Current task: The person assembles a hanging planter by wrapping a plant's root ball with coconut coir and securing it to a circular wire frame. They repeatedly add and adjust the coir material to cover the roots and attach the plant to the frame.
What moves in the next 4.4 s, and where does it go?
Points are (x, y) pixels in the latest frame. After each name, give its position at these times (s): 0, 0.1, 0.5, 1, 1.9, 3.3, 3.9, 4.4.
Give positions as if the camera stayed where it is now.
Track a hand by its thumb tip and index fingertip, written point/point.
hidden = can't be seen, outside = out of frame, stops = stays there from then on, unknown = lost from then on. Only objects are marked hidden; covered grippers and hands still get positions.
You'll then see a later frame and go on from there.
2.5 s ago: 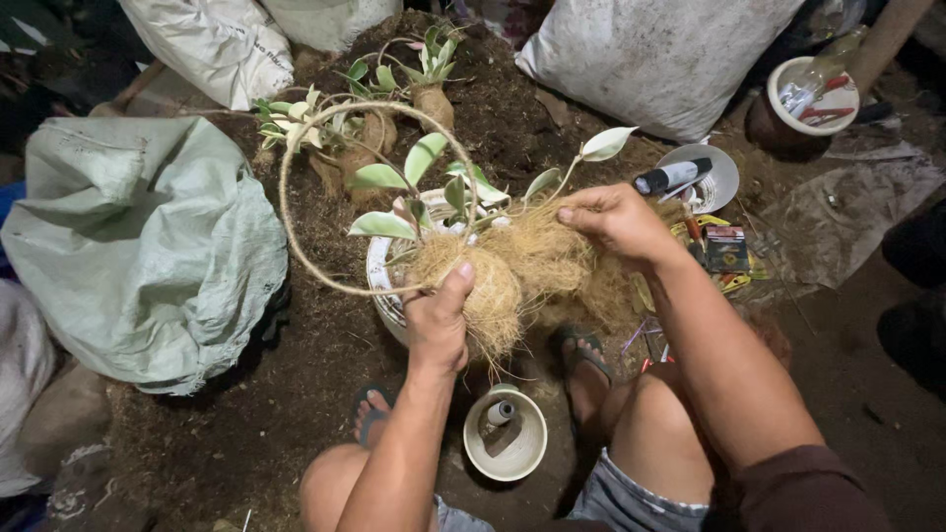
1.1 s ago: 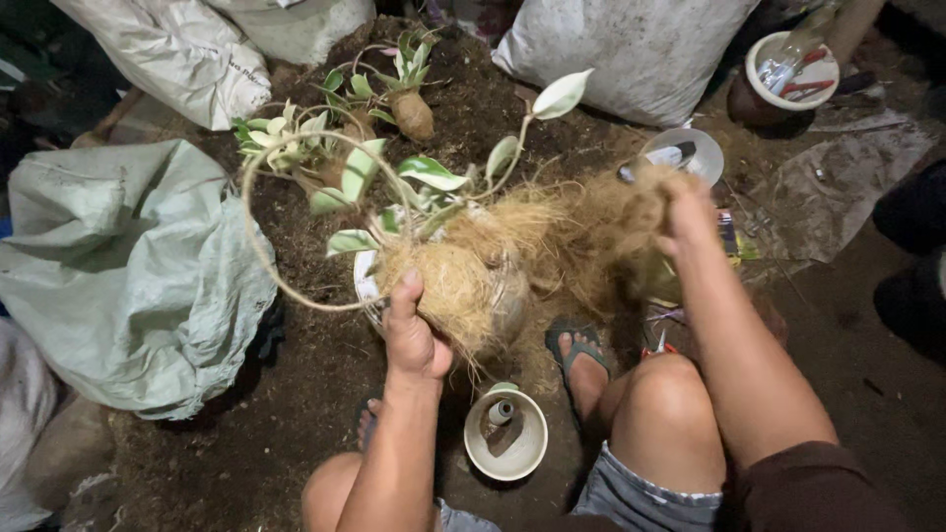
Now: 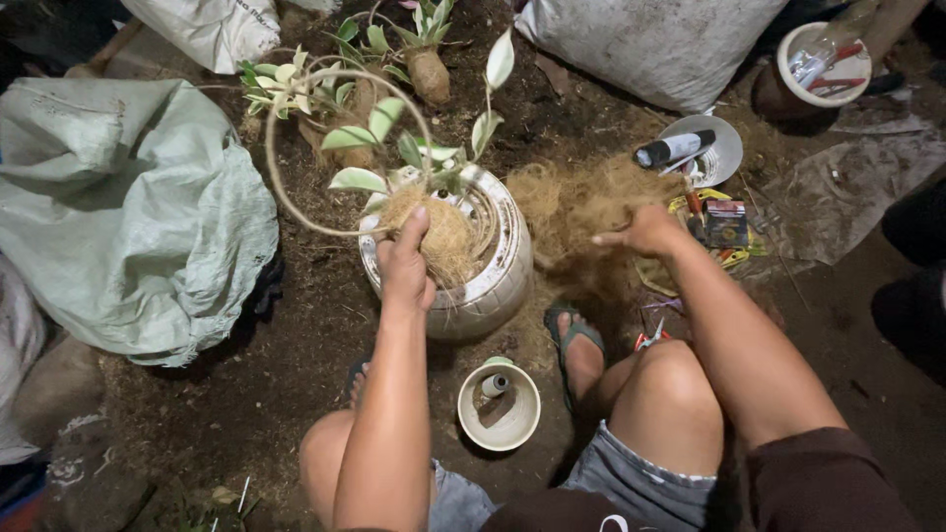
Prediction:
variegated plant with coir root ball and wire hoop: (433, 229) (435, 231) (451, 205) (475, 166) (455, 196) stops
large mass of coconut coir: (584, 210) (592, 212) (605, 213) (595, 205) (610, 205) (625, 191) (603, 216) (591, 222)
handful of coconut coir fibers: hidden hidden hidden hidden hidden (713, 129) (924, 129) (688, 141)
left hand: (421, 213)/(410, 198) (432, 217)/(408, 205) (456, 205)/(430, 175) (466, 155)/(460, 147) (449, 183)/(420, 184) (635, 197)/(632, 177) (572, 216)/(560, 221) (619, 204)/(596, 142)
right hand: (602, 241)/(619, 206) (626, 237)/(647, 193) (667, 197)/(678, 172) (655, 206)/(663, 183) (699, 177)/(698, 158) (756, 129)/(750, 97) outside (730, 135)/(728, 102)

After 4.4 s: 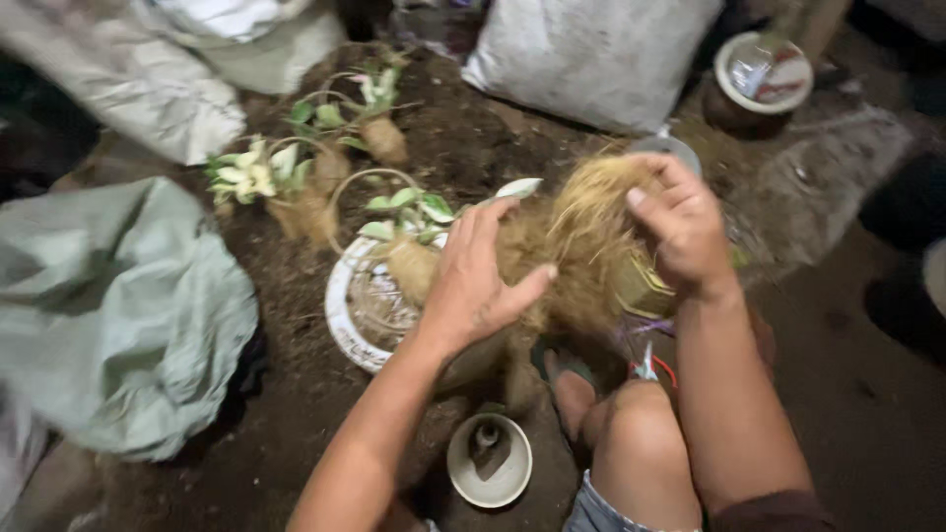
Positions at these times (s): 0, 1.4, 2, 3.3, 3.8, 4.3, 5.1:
handful of coconut coir fibers: (599, 204) (325, 351) (350, 353) (373, 375) (399, 333) (407, 325) (469, 285)
left hand: (542, 273)/(513, 217) (271, 328)/(302, 322) (327, 330)/(329, 310) (354, 343)/(314, 292) (394, 342)/(382, 321) (404, 344)/(384, 313) (440, 352)/(435, 358)
right hand: (634, 195)/(626, 165) (375, 366)/(381, 373) (371, 392)/(360, 352) (386, 369)/(377, 357) (407, 318)/(402, 290) (406, 313)/(394, 299) (474, 258)/(468, 257)

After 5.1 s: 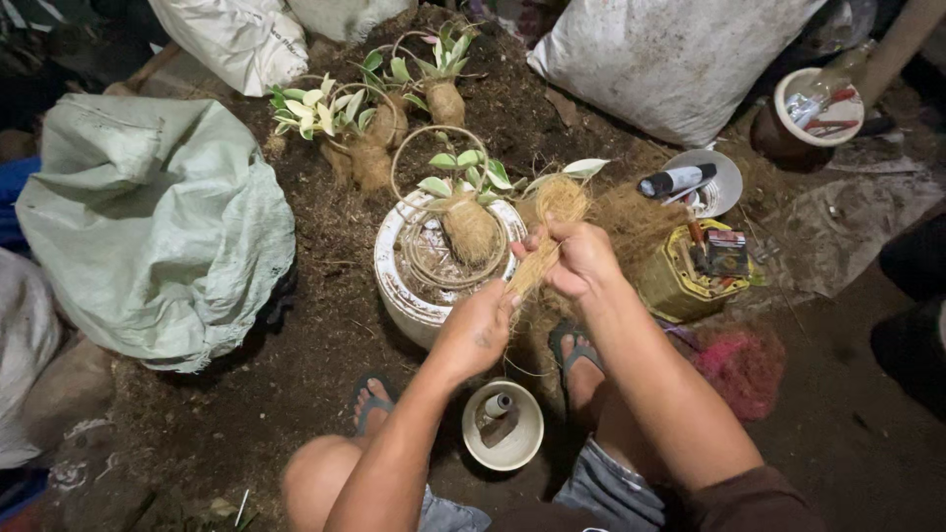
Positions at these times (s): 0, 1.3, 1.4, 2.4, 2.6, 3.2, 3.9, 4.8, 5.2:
handful of coconut coir fibers: (544, 244) (500, 257) (498, 258) (471, 300) (474, 284) (497, 289) (493, 274) (604, 220) (626, 226)
left hand: (512, 299)/(504, 304) (486, 274)/(474, 270) (486, 276)/(467, 268) (446, 259)/(465, 245) (447, 264)/(433, 233) (499, 316)/(497, 282) (496, 303)/(496, 270) (471, 222)/(441, 232) (495, 209)/(461, 217)
right hand: (548, 222)/(541, 220) (516, 245)/(497, 248) (518, 248)/(497, 250) (472, 307)/(458, 297) (480, 300)/(475, 299) (531, 240)/(511, 221) (506, 289)/(510, 214) (606, 194)/(595, 181) (628, 215)/(617, 201)

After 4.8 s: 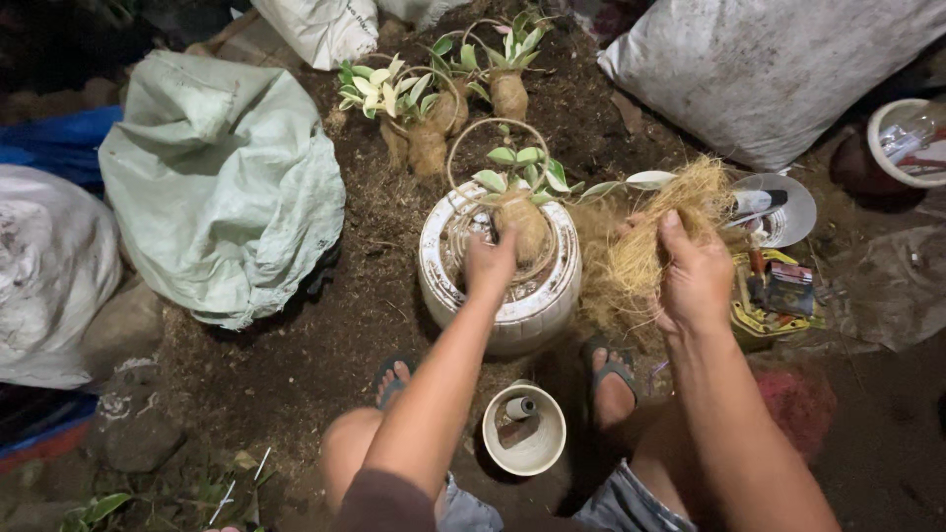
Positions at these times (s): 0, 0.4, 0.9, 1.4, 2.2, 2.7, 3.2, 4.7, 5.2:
variegated plant with coir root ball and wire hoop: (519, 222) (529, 223) (538, 230) (521, 287) (500, 294) (513, 294) (516, 301) (508, 279) (499, 277)
handful of coconut coir fibers: (661, 241) (682, 249) (671, 235) (557, 264) (552, 262) (550, 256) (528, 286) (518, 254) (508, 244)
left hand: (516, 224)/(483, 230) (541, 214)/(504, 217) (538, 234)/(508, 204) (515, 291)/(485, 245) (527, 297)/(481, 258) (531, 304)/(500, 264) (530, 306)/(492, 267) (517, 289)/(467, 250) (512, 288)/(461, 245)
right hand: (667, 215)/(657, 200) (686, 238)/(675, 223) (661, 232)/(658, 208) (555, 269)/(549, 236) (566, 256)/(560, 261) (551, 258)/(542, 225) (568, 276)/(534, 274) (560, 248)/(528, 245) (540, 274)/(537, 253)

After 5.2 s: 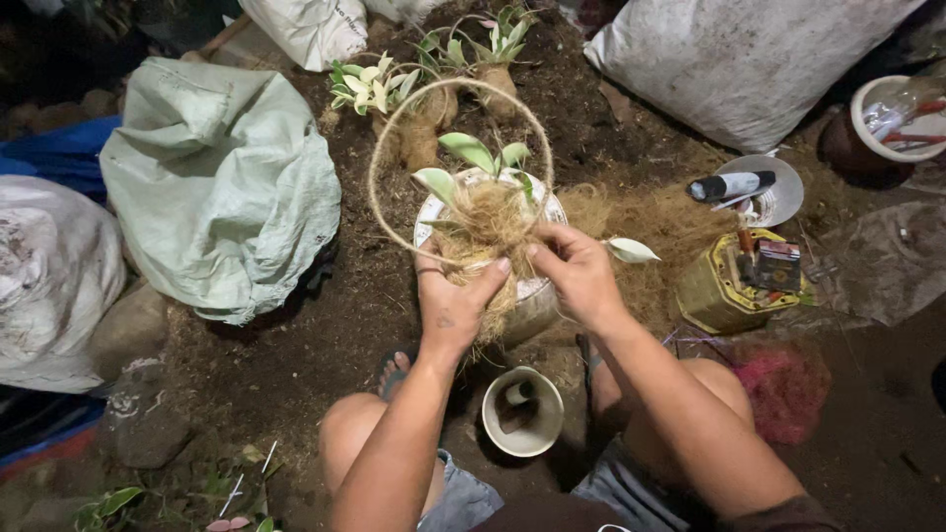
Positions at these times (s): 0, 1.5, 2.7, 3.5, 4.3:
variegated plant with coir root ball and wire hoop: (483, 245) (492, 243) (485, 254) (463, 254) (459, 263)
handful of coconut coir fibers: (497, 222) (519, 227) hidden hidden hidden
left hand: (501, 263)/(450, 225) (520, 275)/(444, 224) (514, 277)/(463, 232) (487, 261)/(430, 224) (458, 257)/(447, 232)
right hand: (530, 249)/(526, 229) (532, 253)/(551, 185) (517, 275)/(513, 242) (505, 297)/(488, 265) (480, 334)/(471, 273)

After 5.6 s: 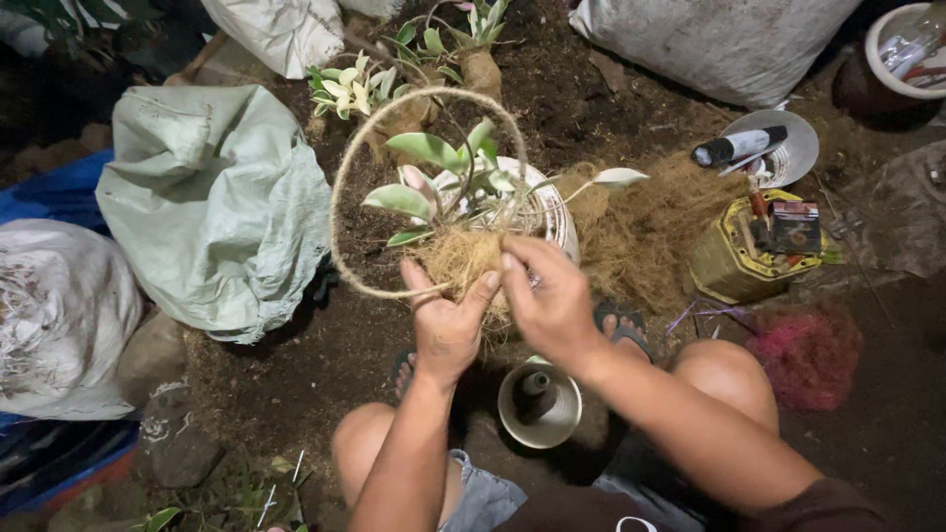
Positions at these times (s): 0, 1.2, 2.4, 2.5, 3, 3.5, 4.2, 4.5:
variegated plant with coir root ball and wire hoop: (463, 260) (437, 275) (463, 269) (469, 271) (449, 265) (440, 268) (429, 265) (415, 264)
left hand: (489, 274)/(442, 241) (467, 287)/(456, 257) (488, 291)/(468, 261) (492, 282)/(487, 263) (492, 287)/(492, 269) (460, 272)/(463, 249) (439, 252)/(433, 238) (430, 258)/(404, 231)
right hand: (506, 263)/(506, 241) (472, 334)/(473, 277) (528, 283)/(510, 281) (524, 281)/(510, 276) (500, 293)/(494, 278) (490, 286)/(495, 236) (495, 272)/(501, 223) (620, 200)/(619, 185)

